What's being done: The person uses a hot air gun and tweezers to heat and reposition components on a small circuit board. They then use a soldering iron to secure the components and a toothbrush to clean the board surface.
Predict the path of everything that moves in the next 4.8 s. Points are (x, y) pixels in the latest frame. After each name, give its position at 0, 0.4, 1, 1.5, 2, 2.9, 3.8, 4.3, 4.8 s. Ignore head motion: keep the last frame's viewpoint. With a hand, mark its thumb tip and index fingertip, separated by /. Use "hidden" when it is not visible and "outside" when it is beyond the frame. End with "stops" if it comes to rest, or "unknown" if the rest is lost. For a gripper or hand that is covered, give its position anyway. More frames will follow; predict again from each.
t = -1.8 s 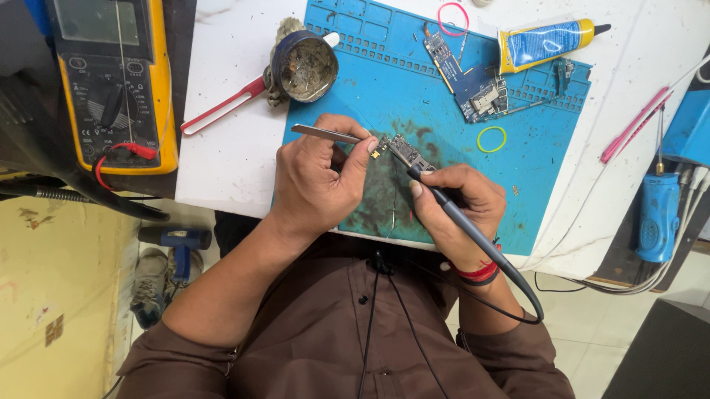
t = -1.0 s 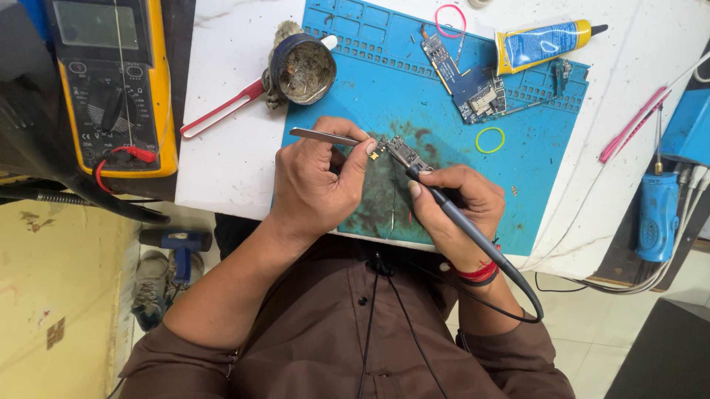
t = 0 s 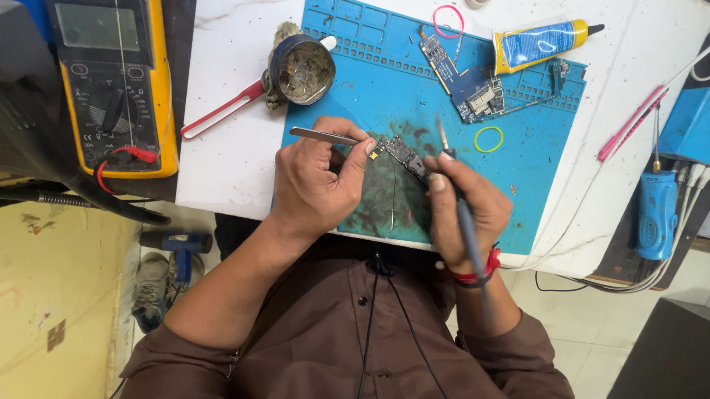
grey soldering iron: (464, 216) (425, 214) (424, 225) (463, 212) (456, 208) stops
small narrow circuit board: (408, 160) (397, 161) (394, 168) stops
right hand: (433, 177)/(437, 159) (401, 178)/(424, 157) (397, 182)/(422, 167) (424, 179)/(434, 171) (415, 175)/(425, 169) stops

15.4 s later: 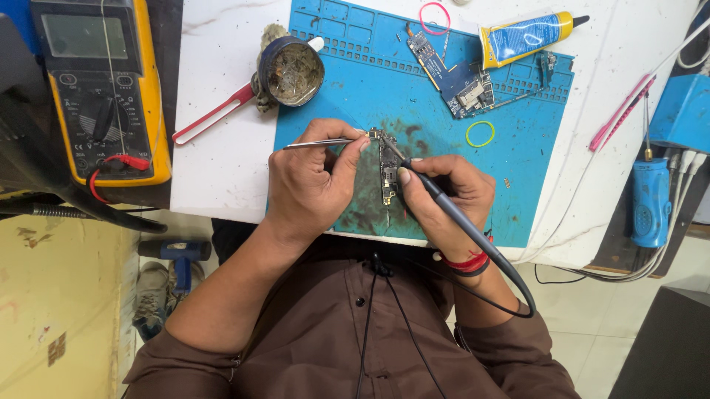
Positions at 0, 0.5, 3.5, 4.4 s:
metal tweezers: (323, 142) (322, 142) (314, 128) (314, 128)
red and white toothbrush: (237, 101) (237, 101) (391, 33) (508, 152)
dirty cloth wad: (264, 67) (264, 67) (404, 144) (469, 24)
left hand: (361, 139)/(353, 136) (362, 138)/(352, 135) (310, 151)/(225, 108) (409, 221)/(367, 128)
right hand: (408, 171)/(416, 167) (411, 170)/(420, 165) (382, 48)/(377, 27) (507, 171)/(504, 159)

